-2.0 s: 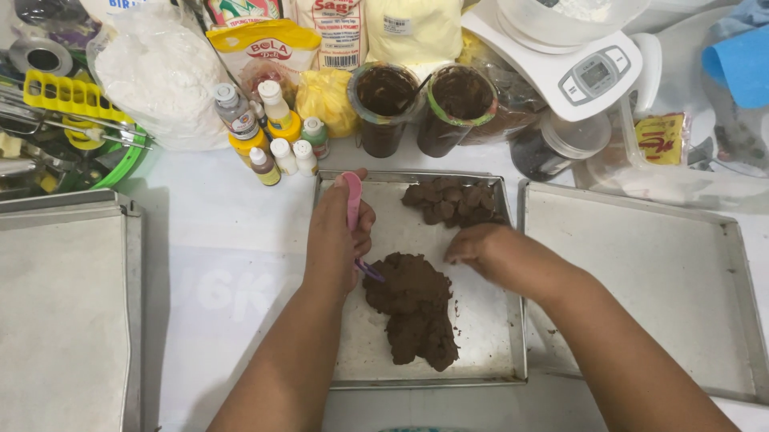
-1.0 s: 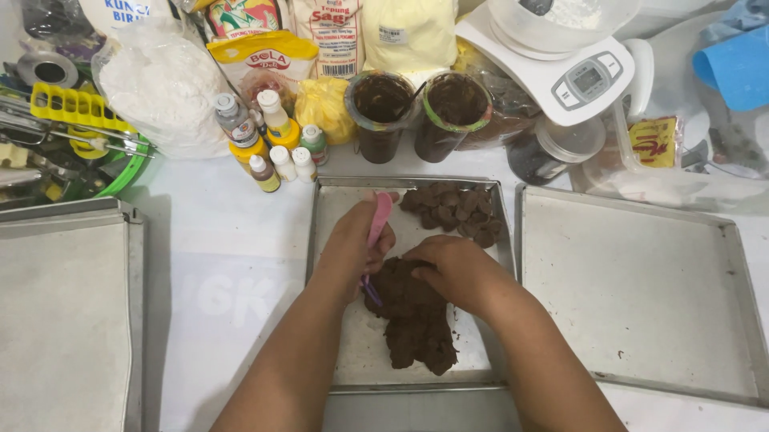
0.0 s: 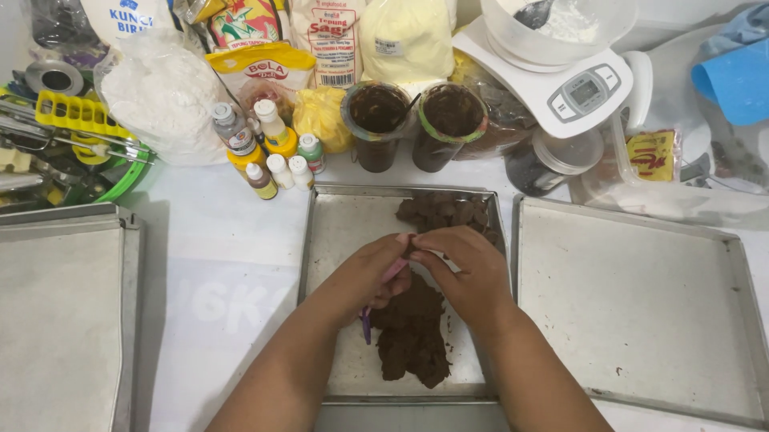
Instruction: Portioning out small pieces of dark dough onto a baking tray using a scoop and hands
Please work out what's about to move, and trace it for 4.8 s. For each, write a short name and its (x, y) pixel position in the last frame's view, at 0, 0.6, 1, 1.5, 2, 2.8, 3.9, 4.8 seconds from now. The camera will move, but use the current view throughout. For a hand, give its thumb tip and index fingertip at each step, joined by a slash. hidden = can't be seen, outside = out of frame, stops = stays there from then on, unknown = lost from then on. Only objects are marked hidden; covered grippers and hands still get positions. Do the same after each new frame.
pink measuring scoop with purple ring: (390, 272) (383, 263) (389, 262) (389, 273) (373, 249) (383, 259) stops
small piece of dark dough: (410, 245) (399, 234) (404, 237) (407, 242) (382, 218) (392, 228) stops
left hand: (407, 233)/(422, 252) (395, 218)/(413, 246) (399, 221)/(417, 248) (413, 241)/(422, 266) (373, 208)/(403, 214) (392, 222)/(414, 238) (379, 219)/(417, 264) (379, 195)/(406, 269)
right hand: (418, 247)/(413, 234) (403, 260)/(396, 238) (420, 246)/(412, 219) (420, 247)/(419, 243) (407, 279)/(406, 282) (431, 254)/(401, 225) (440, 249)/(399, 228) (439, 250)/(397, 225)

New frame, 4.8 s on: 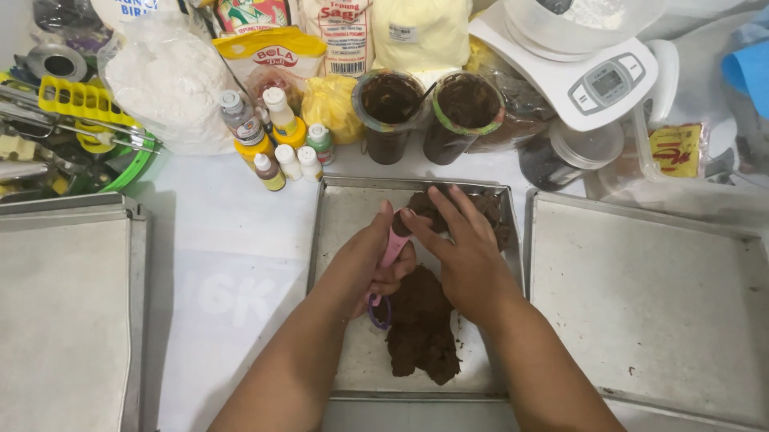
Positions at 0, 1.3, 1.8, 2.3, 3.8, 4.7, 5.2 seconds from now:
pink measuring scoop with purple ring: (392, 250) (379, 230) (381, 231) (378, 232) (406, 260) (399, 250) (397, 250)
small piece of dark dough: (401, 223) (465, 199) hidden hidden hidden hidden hidden
small piece of dark dough: hidden hidden hidden hidden (419, 236) (414, 223) (407, 225)
left hand: (387, 183)/(414, 260) (371, 193)/(403, 209) (375, 191)/(406, 202) (368, 189)/(413, 204) (409, 210)/(438, 252) (401, 210)/(427, 227) (388, 201)/(434, 227)
right hand: (446, 242)/(405, 215) (477, 208)/(471, 191) (465, 210)/(458, 202) (428, 318)/(427, 268) (436, 237)/(415, 232) (455, 231)/(423, 209) (457, 238)/(415, 221)

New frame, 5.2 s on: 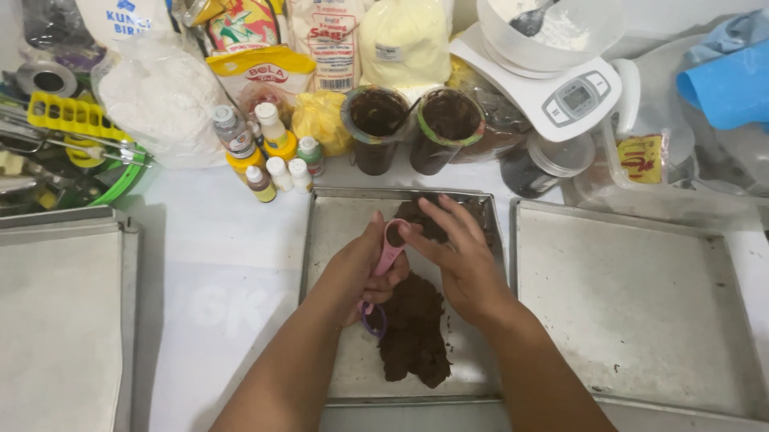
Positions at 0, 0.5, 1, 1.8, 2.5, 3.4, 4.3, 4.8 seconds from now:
pink measuring scoop with purple ring: (386, 258) (382, 261) (416, 248) (429, 253) (379, 257) (369, 243) stops
small piece of dark dough: (395, 234) (396, 236) (429, 227) (442, 233) (392, 234) (450, 197) hidden hidden
left hand: (377, 211)/(421, 236) (378, 203)/(410, 252) (418, 200)/(443, 233) (437, 203)/(456, 239) (379, 213)/(407, 246) (366, 199)/(397, 241) (366, 186)/(390, 246) (364, 195)/(385, 239)
right hand: (443, 246)/(403, 230) (445, 246)/(403, 234) (472, 237)/(439, 223) (482, 247)/(456, 225) (433, 249)/(392, 232) (461, 218)/(457, 193) (422, 259)/(411, 249) (413, 287)/(405, 274)

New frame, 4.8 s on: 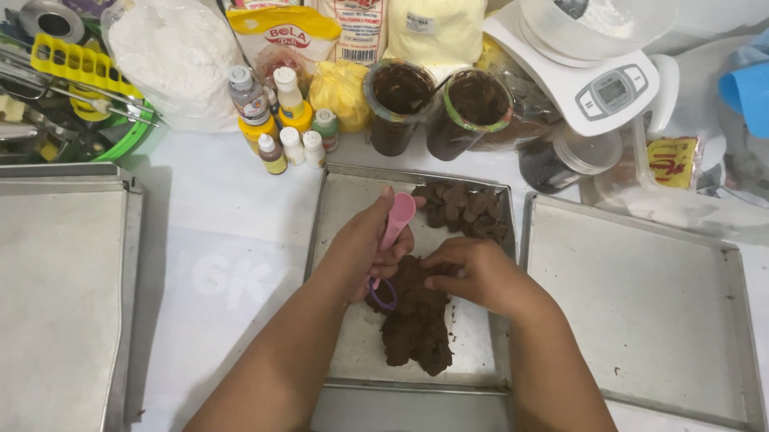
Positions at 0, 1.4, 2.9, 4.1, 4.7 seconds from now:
pink measuring scoop with purple ring: (390, 234) (402, 254) (400, 248) (401, 246) (397, 242)
small piece of dark dough: hidden (419, 232) (413, 223) (416, 221) (411, 216)
left hand: (388, 179)/(408, 228) (414, 203)/(430, 250) (401, 202)/(422, 248) (406, 189)/(426, 238) (404, 175)/(416, 252)
right hand: (428, 279)/(420, 265) (442, 232)/(424, 229) (456, 236)/(419, 214) (455, 234)/(416, 231) (428, 268)/(426, 240)

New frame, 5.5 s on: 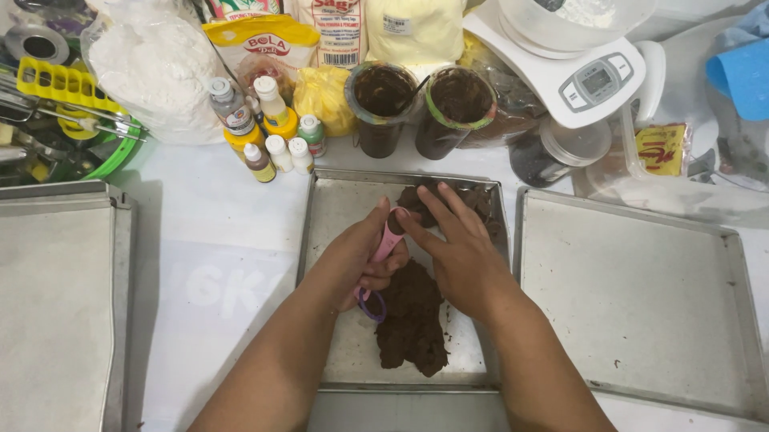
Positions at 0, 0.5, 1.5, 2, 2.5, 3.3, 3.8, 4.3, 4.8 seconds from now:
small piece of dark dough: (396, 221) (403, 226) (470, 193) (464, 201) (478, 212) hidden hidden hidden hidden
small piece of dark dough: hidden hidden hidden hidden hidden hidden (413, 264) (427, 246) (416, 232)
left hand: (387, 197)/(416, 238) (396, 197)/(422, 234) (386, 193)/(414, 219) (386, 193)/(413, 213) (385, 190)/(411, 223) (368, 172)/(401, 228) (369, 166)/(398, 237) (380, 176)/(402, 237) (412, 211)/(420, 256)
right hand: (436, 245)/(399, 216) (440, 242)/(402, 218) (473, 205)/(472, 188) (470, 210)/(466, 197) (468, 212)/(475, 209) (402, 299)/(395, 268) (413, 272)/(404, 265) (428, 249)/(425, 237) (432, 231)/(420, 220)

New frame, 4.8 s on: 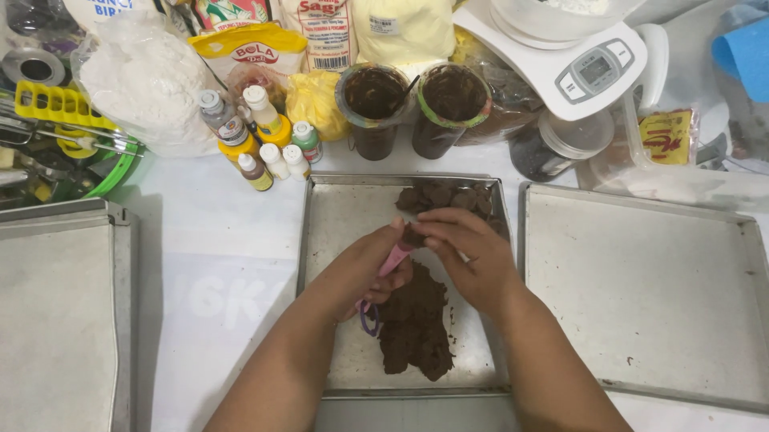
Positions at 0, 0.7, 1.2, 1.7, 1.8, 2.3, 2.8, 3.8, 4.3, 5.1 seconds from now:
pink measuring scoop with purple ring: (392, 260) (396, 266) (395, 261) (375, 245) (377, 245) (376, 242) (378, 243) (394, 261) (381, 248) (387, 251)
small piece of dark dough: (412, 236) (412, 236) (412, 234) (386, 215) (388, 214) (388, 213) (389, 214) (409, 237) (392, 221) (400, 225)
left hand: (406, 214)/(418, 260) (412, 230)/(432, 245) (411, 233)/(432, 240) (371, 193)/(405, 234) (374, 199)/(409, 225) (380, 200)/(409, 213) (381, 202)/(411, 214) (405, 217)/(420, 252) (380, 198)/(403, 238) (385, 212)/(406, 252)
right hand: (428, 234)/(415, 224) (419, 244)/(415, 235) (434, 235)/(434, 219) (410, 271)/(409, 271) (411, 267)/(410, 261) (415, 278)/(410, 279) (427, 258)/(412, 248) (433, 239)/(415, 237) (423, 269)/(407, 279) (455, 232)/(414, 211)

